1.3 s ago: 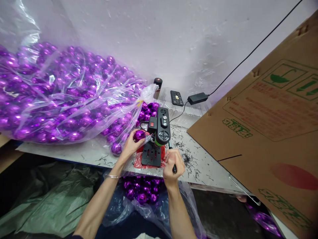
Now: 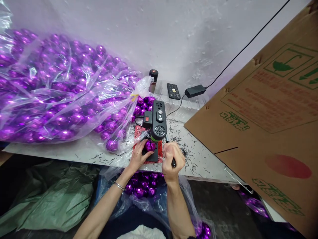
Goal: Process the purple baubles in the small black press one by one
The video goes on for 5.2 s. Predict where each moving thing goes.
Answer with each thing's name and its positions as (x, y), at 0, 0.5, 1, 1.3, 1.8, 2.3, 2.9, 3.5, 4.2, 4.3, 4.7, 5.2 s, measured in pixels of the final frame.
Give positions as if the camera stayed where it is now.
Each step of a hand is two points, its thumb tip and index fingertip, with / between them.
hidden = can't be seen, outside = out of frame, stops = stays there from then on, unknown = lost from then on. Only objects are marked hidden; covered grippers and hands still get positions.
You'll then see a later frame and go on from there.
black press lever handle: (173, 161) (165, 168) (165, 168) (165, 168) (176, 157) (170, 164) (169, 165) (174, 160) (172, 164) (172, 164) (167, 167) (165, 168)
shiny purple bauble: hidden hidden hidden hidden hidden hidden (132, 127) (147, 145) (150, 146) stops
left hand: (152, 151)/(148, 140) (152, 151)/(148, 140) (152, 152)/(148, 141) (152, 151)/(149, 140) (151, 153)/(148, 142) (136, 125)/(137, 118) (136, 127)/(132, 120) (149, 149)/(145, 141) (152, 150)/(148, 141) stops
right hand: (168, 148)/(162, 157) (164, 158)/(158, 163) (164, 159)/(158, 163) (165, 159)/(159, 163) (170, 145)/(165, 156) (167, 151)/(161, 161) (166, 151)/(160, 161) (169, 146)/(163, 156) (167, 150)/(161, 160) (167, 150)/(161, 159) (164, 156)/(159, 162) (164, 159)/(158, 163)

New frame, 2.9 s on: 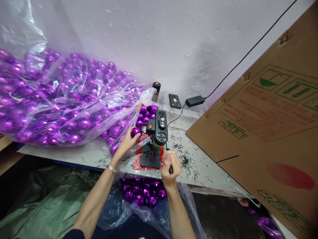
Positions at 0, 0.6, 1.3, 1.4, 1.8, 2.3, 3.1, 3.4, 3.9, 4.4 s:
black press lever handle: (170, 169) (175, 164) (173, 168) (174, 168) (169, 172) (167, 173) (165, 172) (173, 169) (171, 169) (170, 170)
shiny purple bauble: (136, 133) (150, 151) (152, 152) (153, 151) (153, 152) (152, 153) (153, 153) (153, 153) hidden hidden
shiny purple bauble: hidden (143, 126) (143, 126) (143, 126) (143, 126) (143, 126) (143, 126) (143, 126) (143, 126) (146, 135)
left hand: (140, 133)/(136, 127) (152, 155)/(147, 147) (154, 156)/(151, 147) (155, 156)/(152, 146) (155, 157)/(151, 146) (155, 157)/(151, 147) (154, 157)/(151, 147) (154, 157)/(151, 146) (141, 161)/(143, 150) unknown
right hand: (168, 156)/(163, 165) (171, 150)/(165, 160) (169, 154)/(163, 163) (169, 154)/(164, 163) (166, 160)/(161, 167) (166, 163)/(160, 168) (164, 165)/(159, 168) (169, 156)/(163, 164) stops

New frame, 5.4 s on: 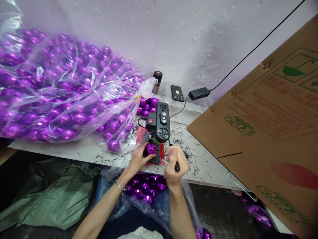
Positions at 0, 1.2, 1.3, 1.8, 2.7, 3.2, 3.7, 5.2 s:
black press lever handle: (176, 166) (167, 172) (167, 171) (167, 171) (173, 170) (170, 170) (170, 170) (173, 168)
shiny purple bauble: hidden hidden hidden hidden hidden (145, 113) hidden (153, 146)
left hand: (153, 154)/(149, 143) (155, 152)/(151, 142) (155, 152)/(151, 141) (156, 152)/(152, 142) (147, 187)/(150, 171) (147, 115)/(144, 110) unknown
right hand: (172, 151)/(165, 161) (166, 161)/(160, 166) (167, 162)/(160, 167) (167, 162)/(160, 166) (170, 156)/(164, 165) (168, 158)/(162, 168) (168, 157)/(163, 167) (170, 154)/(163, 164)

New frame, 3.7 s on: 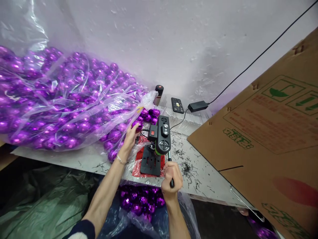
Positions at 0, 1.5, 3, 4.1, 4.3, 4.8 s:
right hand: (170, 168)/(164, 179) (172, 166)/(165, 175) (167, 174)/(161, 178) (171, 166)/(165, 175) stops

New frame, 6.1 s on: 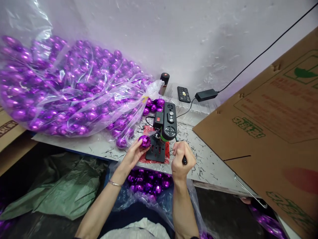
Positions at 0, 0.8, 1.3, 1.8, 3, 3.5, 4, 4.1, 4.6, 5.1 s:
black press lever handle: (184, 159) (182, 162) (174, 167) (173, 168) (181, 162) (179, 164) (180, 163) (181, 162) (184, 158) (183, 159)
shiny purple bauble: (145, 141) (158, 146) (158, 146) (159, 147) (155, 178) hidden hidden hidden hidden hidden
shiny purple bauble: hidden hidden hidden hidden hidden hidden hidden (141, 134) (146, 151) (151, 146)
left hand: (142, 139)/(145, 138) (160, 151)/(156, 140) (161, 151)/(157, 140) (161, 151)/(157, 141) (158, 189)/(156, 170) (150, 125)/(151, 122) unknown
right hand: (180, 145)/(173, 157) (178, 149)/(172, 157) (173, 158)/(166, 162) (172, 160)/(166, 163) (180, 148)/(172, 158) (177, 151)/(170, 160) (178, 150)/(171, 159) (179, 148)/(172, 158) (182, 143)/(174, 153) (180, 145)/(173, 155)

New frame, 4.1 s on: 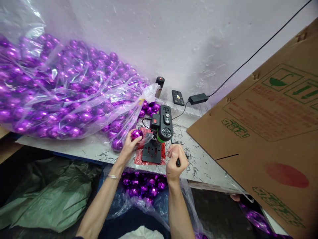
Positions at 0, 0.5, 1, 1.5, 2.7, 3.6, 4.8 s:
black press lever handle: (177, 161) (180, 158) (179, 159) (178, 161) (169, 168) (180, 161) (174, 165)
shiny purple bauble: (137, 135) (142, 153) (147, 148) (151, 146) (154, 148) (153, 154) hidden
left hand: (141, 136)/(137, 130) (143, 150)/(144, 149) (150, 145)/(147, 143) (156, 150)/(149, 140) (156, 151)/(151, 144) (157, 162)/(152, 150) (140, 129)/(136, 119)
right hand: (175, 149)/(168, 158) (178, 143)/(170, 154) (176, 145)/(169, 155) (175, 147)/(169, 157) (169, 160)/(162, 163) (176, 149)/(169, 158) (172, 153)/(166, 161)

